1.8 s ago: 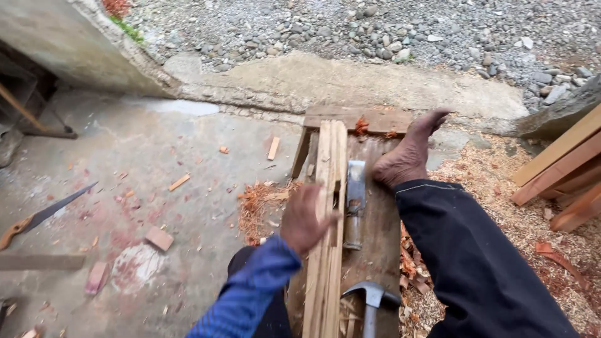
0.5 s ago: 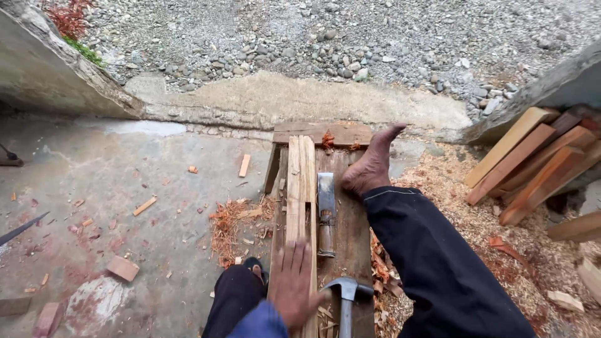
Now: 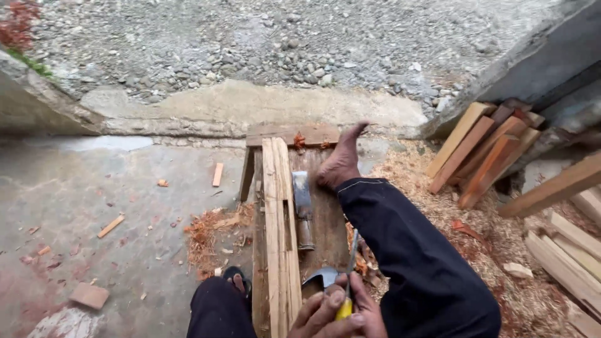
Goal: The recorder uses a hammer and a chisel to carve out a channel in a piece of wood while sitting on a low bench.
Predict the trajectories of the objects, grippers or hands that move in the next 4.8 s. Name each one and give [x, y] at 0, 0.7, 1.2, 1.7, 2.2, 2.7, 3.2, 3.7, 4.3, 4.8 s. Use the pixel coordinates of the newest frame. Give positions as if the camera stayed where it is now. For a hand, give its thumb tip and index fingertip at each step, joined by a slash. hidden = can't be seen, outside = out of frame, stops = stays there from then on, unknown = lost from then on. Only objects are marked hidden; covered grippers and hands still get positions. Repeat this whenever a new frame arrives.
claw hammer with dark handle: [324, 279] [359, 287] [348, 254] [309, 188] [291, 215] [393, 294] outside hidden hidden hidden
yellow-handled chisel: [347, 296] [275, 155] [280, 173] [293, 193] [306, 223] [324, 263] outside hidden hidden hidden
left hand: [346, 329]/[347, 317] [298, 150]/[287, 156] [307, 169]/[293, 175] [308, 191]/[301, 193] [316, 215]/[310, 203] [331, 237]/[309, 228] outside/[350, 317] [306, 313]/[283, 266] outside/[334, 313] [309, 301]/[285, 251]
right hand: [359, 280]/[342, 285] [352, 318]/[365, 291] [356, 295]/[365, 256] [340, 258]/[350, 218] [316, 253]/[313, 221] [361, 241]/[353, 227] [369, 128]/[348, 139] [353, 170]/[387, 169] [366, 273]/[417, 236] outside/[356, 282]

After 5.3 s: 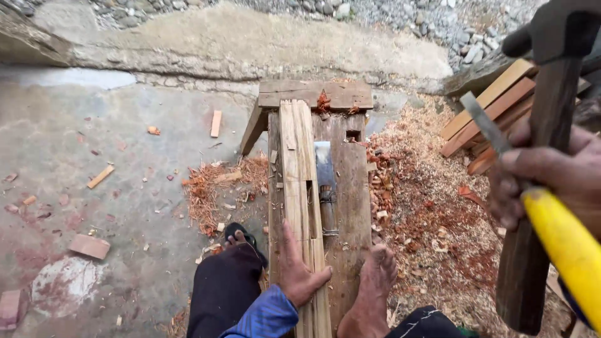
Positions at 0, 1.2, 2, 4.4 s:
claw hammer with dark handle: [549, 131] [344, 37] [408, 128] [379, 133]
yellow-handled chisel: [535, 202] [364, 89] [428, 188] [365, 176]
left hand: [330, 271]/[282, 224] [313, 237]/[271, 211] [319, 231]/[273, 207] unknown
right hand: [517, 157]/[526, 151] [333, 68]/[333, 70] [423, 182]/[407, 178] [388, 174]/[380, 172]

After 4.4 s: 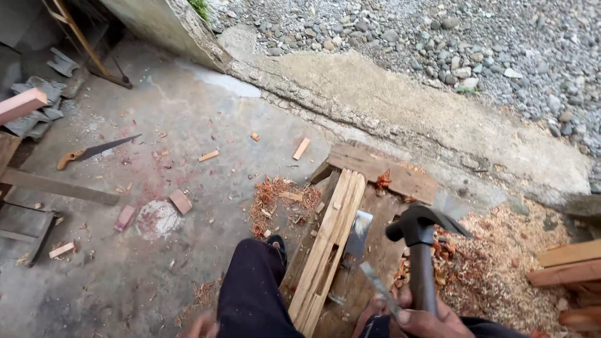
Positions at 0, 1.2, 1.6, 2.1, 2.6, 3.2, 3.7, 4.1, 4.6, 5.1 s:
claw hammer with dark handle: [422, 263] outside [414, 308] [481, 203] [450, 220] [440, 190] [404, 227] [403, 228] [395, 241] [426, 337]
yellow-handled chisel: [387, 296] [358, 212] [370, 215] [372, 217] [374, 214] [370, 207] [369, 215] [368, 222] [367, 229] [344, 301]
right hand: [409, 310]/[405, 299] outside [392, 329]/[400, 320] [446, 234]/[457, 231] [432, 235]/[435, 225] [430, 223]/[432, 217] [416, 239]/[422, 234] [410, 248]/[414, 245] [402, 271]/[404, 259] outside

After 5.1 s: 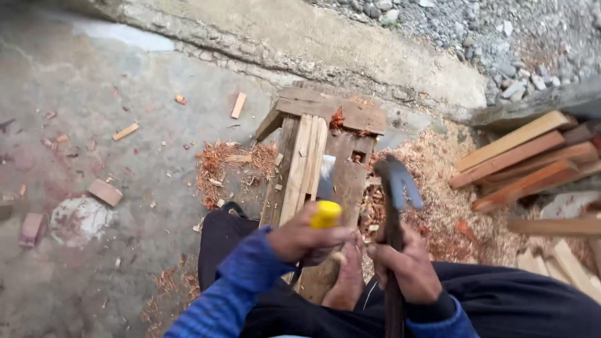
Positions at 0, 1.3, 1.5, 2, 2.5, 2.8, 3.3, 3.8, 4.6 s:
claw hammer with dark handle: [394, 230] [378, 140] [418, 114] [433, 154] [398, 185] [417, 171] [412, 111] [360, 141] [360, 140]
yellow-handled chisel: [319, 223] [335, 148] [335, 144] [332, 172] [334, 156] [339, 157] [336, 139] [330, 138] [328, 136]
left hand: [341, 223]/[331, 221] [353, 152]/[342, 154] [351, 151]/[342, 152] [351, 172]/[339, 175] [359, 161]/[344, 167] [361, 162]/[347, 168] [356, 146]/[344, 151] [348, 142]/[340, 146] [352, 146]/[340, 150]
right hand: [370, 244]/[375, 239] [387, 160]/[393, 156] [402, 133]/[404, 127] [411, 168]/[420, 165] [385, 203]/[392, 202] [396, 189]/[404, 188] [395, 142]/[400, 137] [376, 149]/[379, 144] [368, 162]/[371, 157]

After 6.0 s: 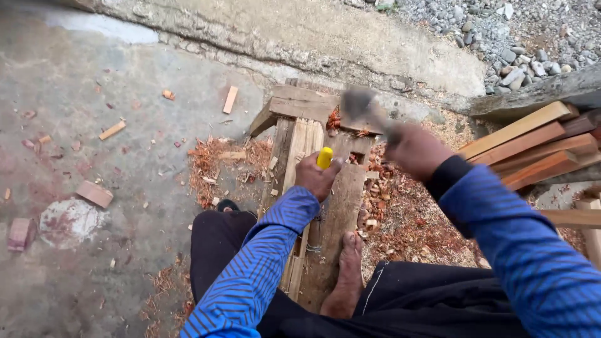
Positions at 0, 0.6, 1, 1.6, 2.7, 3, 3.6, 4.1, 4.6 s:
claw hammer with dark handle: [383, 127] [363, 172] [353, 174] [401, 150] [447, 205] [450, 213] [426, 213] [390, 218] [396, 181]
yellow-handled chisel: [324, 161] [330, 171] [322, 172] [324, 181] [343, 222] [340, 230] [288, 198] [302, 158] [327, 155]
left hand: [341, 162]/[332, 167] [344, 166]/[335, 168] [343, 165]/[332, 166] [337, 178]/[327, 184] [414, 264]/[393, 254] [409, 236]/[374, 241] [320, 191]/[311, 193] [330, 157]/[322, 167] [350, 158]/[341, 164]
right hand: [391, 151]/[394, 148] [390, 168]/[386, 158] [374, 187]/[374, 180] [376, 178]/[378, 174] [422, 211]/[419, 216] [416, 215]/[414, 217] [382, 228]/[394, 209] [373, 224]/[399, 168] [381, 197]/[400, 151]

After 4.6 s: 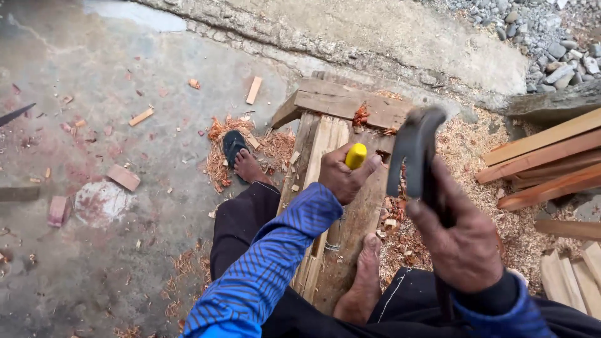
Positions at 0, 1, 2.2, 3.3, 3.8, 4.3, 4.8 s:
claw hammer with dark handle: [430, 192] [470, 101] [427, 143] [446, 111] [366, 181] [425, 121] [369, 192]
yellow-handled chisel: [354, 159] [349, 151] [347, 156] [344, 166] [341, 184] [342, 171] [336, 186]
left hand: [378, 163]/[367, 168] [368, 155]/[357, 161] [369, 163]/[357, 165] [362, 174]/[352, 179] [358, 187]/[351, 181] [358, 181]/[346, 181] [360, 192]/[353, 186]
right hand: [413, 208]/[436, 161] [425, 137]/[433, 77] [418, 154]/[422, 149] [410, 160]/[414, 151] [382, 200]/[384, 194] [406, 156]/[409, 154] [378, 219]/[384, 212]

